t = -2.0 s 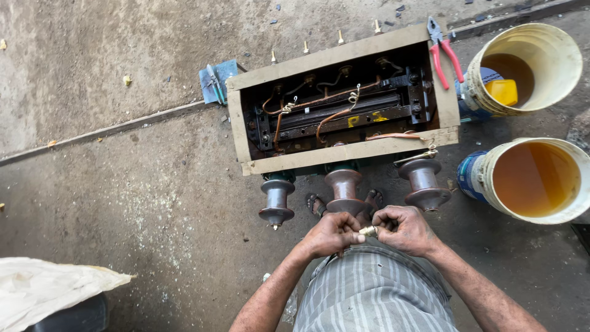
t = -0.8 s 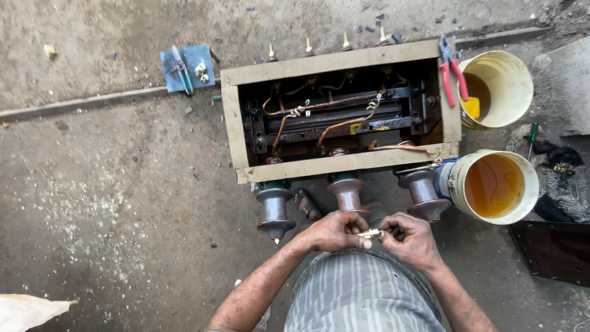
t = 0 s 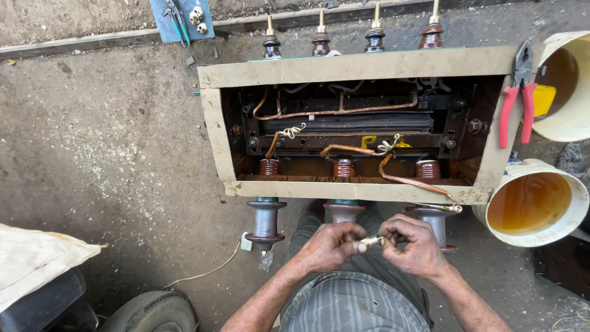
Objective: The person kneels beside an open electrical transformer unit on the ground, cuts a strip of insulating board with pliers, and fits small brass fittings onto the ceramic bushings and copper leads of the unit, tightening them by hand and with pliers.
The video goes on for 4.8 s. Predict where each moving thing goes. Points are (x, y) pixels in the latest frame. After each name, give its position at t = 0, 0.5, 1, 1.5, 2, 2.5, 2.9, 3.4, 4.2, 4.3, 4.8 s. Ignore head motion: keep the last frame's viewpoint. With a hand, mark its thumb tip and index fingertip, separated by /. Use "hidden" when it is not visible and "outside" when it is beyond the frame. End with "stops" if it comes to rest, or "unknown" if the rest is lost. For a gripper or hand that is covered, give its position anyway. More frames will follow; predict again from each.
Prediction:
threaded brass stud with nuts: (371, 242) (382, 228) (377, 225) (357, 167) (366, 150) (342, 182) (336, 191) (326, 197) (329, 200) stops
sleeved copper lead with coiled end: (354, 149) (354, 149) (354, 149) (354, 149) (341, 150) (333, 163) (329, 168) (326, 171) stops
left hand: (364, 247)/(363, 236) (375, 230)/(376, 224) (384, 240)/(377, 225) (385, 176)/(371, 173) (391, 147)/(390, 136) (360, 179)/(357, 168) (352, 189)/(348, 180) (345, 192)/(343, 184) (352, 194)/(349, 187) stops
right hand: (388, 244)/(383, 235) (401, 227)/(397, 220) (406, 225)/(402, 217) (425, 155)/(421, 149) (387, 131)/(385, 126) (362, 173)/(360, 167) (354, 183)/(348, 177) (342, 184)/(335, 177) (346, 186)/(338, 181) stops

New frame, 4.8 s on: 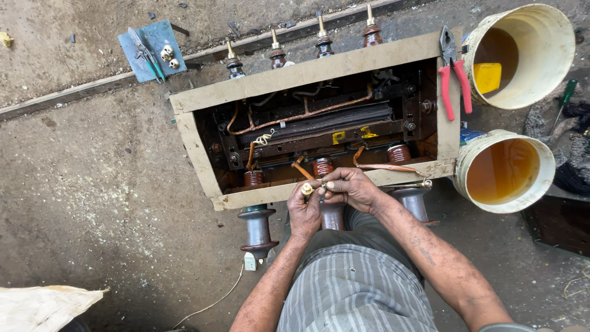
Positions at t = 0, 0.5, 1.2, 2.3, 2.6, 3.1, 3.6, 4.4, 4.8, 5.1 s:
sleeved copper lead with coiled end: (303, 172) (303, 172) (305, 174) (299, 176) (291, 177) (287, 176) (289, 179) (293, 175) (294, 173) hidden
left hand: (325, 183)/(322, 179) (323, 186)/(319, 180) (327, 190)/(323, 184) (319, 193)/(318, 188) (316, 193)/(317, 187) (316, 190)/(314, 186) (315, 198)/(312, 193) (315, 196)/(313, 191) (312, 192)/(312, 189) (306, 189)/(306, 186)
right hand: (318, 177)/(311, 174) (314, 178)/(309, 178) (311, 169)/(311, 194) (309, 173)/(304, 187) (303, 186)/(301, 191) (300, 183)/(300, 192) (302, 191)/(299, 199) (311, 178)/(310, 194) (310, 179)/(318, 182) (311, 172)/(313, 177)

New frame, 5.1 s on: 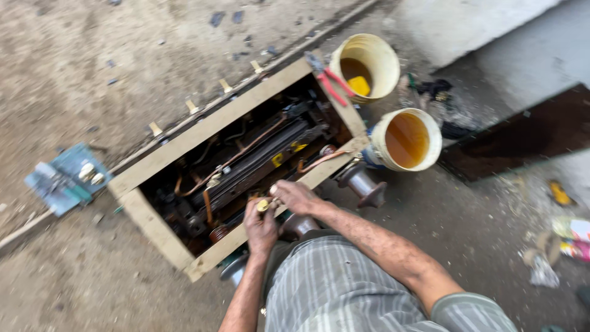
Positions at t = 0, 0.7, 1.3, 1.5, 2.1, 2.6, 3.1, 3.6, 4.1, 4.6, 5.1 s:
threaded brass stud with nuts: (263, 206) (255, 201) (256, 205) (261, 205) (268, 207) (270, 205) (265, 208) (250, 204) (252, 221) (250, 229) (249, 229)
sleeved copper lead with coiled end: hidden hidden hidden hidden (257, 201) (254, 200) (245, 201) (245, 204) stops
left hand: (272, 205)/(271, 201) (267, 200)/(266, 196) (269, 206)/(265, 201) (271, 205)/(267, 199) (278, 203)/(274, 198) (277, 204)/(276, 199) (267, 209)/(265, 207) (259, 201)/(265, 209) (253, 220)/(263, 226) (252, 224)/(261, 235) (250, 227)/(258, 234)
right hand: (268, 189)/(273, 196) (262, 189)/(270, 204) (261, 194)/(270, 209) (269, 191)/(275, 195) (265, 189)/(273, 196) (267, 188)/(276, 194) (262, 187)/(265, 192) (252, 202)/(247, 198) (249, 211)/(245, 204) (245, 220)/(240, 213) (246, 220)/(242, 216)

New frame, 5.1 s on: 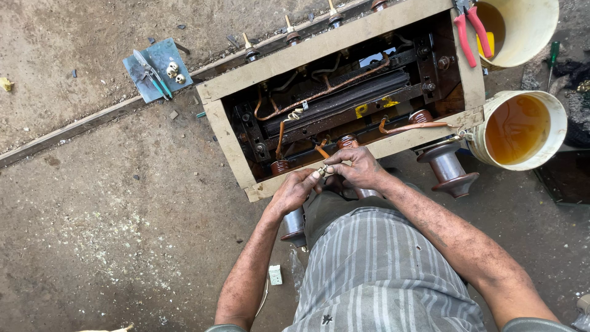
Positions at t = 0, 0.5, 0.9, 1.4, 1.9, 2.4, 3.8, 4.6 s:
left hand: (317, 172)/(321, 181) (327, 182)/(316, 174) (333, 180)/(319, 183) (337, 178)/(323, 180) (336, 181)/(326, 174) (339, 178)/(329, 167) (343, 173)/(335, 157) (331, 155)/(338, 159)
right hand: (320, 166)/(316, 160) (316, 169)/(315, 165) (317, 166)/(318, 163) (315, 164)/(316, 162) (317, 161)/(315, 161) (316, 162)/(315, 161) (316, 155)/(317, 154) (319, 151)/(321, 152)

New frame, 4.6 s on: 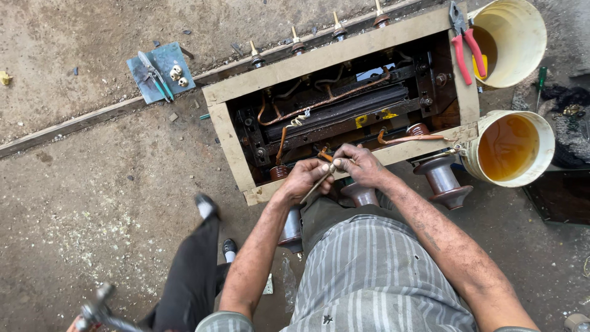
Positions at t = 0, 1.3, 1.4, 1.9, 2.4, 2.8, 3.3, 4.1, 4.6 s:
red-handled pliers: (464, 41) (472, 26) (491, 21) (434, 118) (385, 202) (366, 195) (367, 196) (363, 193) (366, 190)
threaded brass stud with nuts: (317, 184) (347, 177) (344, 179) (341, 179) (341, 185) (337, 190) (338, 191) (335, 199) (332, 204)
left hand: (333, 161)/(338, 165) (360, 161)/(363, 165) (359, 160)/(362, 164) (352, 182)/(354, 175) (350, 193)/(351, 179) (347, 199)/(349, 183) (346, 200)/(349, 186) (354, 206)/(359, 197) (359, 216)/(349, 213)
right hand: (322, 156)/(323, 157) (455, 55)/(462, 49) (469, 42)/(477, 42) outside (378, 224)/(383, 215) (384, 220)/(379, 212) (387, 222)/(385, 214) (387, 209)/(367, 178) (387, 209)/(362, 175)

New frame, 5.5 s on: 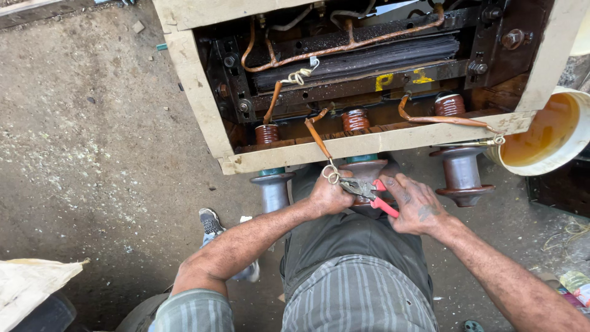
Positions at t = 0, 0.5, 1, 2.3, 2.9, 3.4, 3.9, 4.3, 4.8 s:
red-handled pliers: (371, 192) (372, 189) (447, 179) (559, 46) stops
threaded brass stud with nuts: (336, 181) (344, 180) (353, 180) stops
threaded brass stud with nuts: hidden hidden hidden hidden hidden (282, 245) (279, 240) (281, 249) (284, 264)
left hand: (355, 192)/(351, 187) (358, 182)/(354, 171) (375, 182)/(363, 177) (310, 182)/(302, 163) (253, 166)/(250, 160) (284, 187)/(281, 180) (276, 217)/(285, 208) (298, 220)/(303, 217) (263, 253)/(274, 244)
right hand: (392, 213)/(381, 175) (375, 213)/(378, 173) (428, 200)/(468, 152) (395, 159)/(402, 150) (251, 224)/(270, 215) (272, 243)/(278, 225) (274, 232)/(277, 225) (303, 249)/(306, 248) (290, 267)/(293, 258)

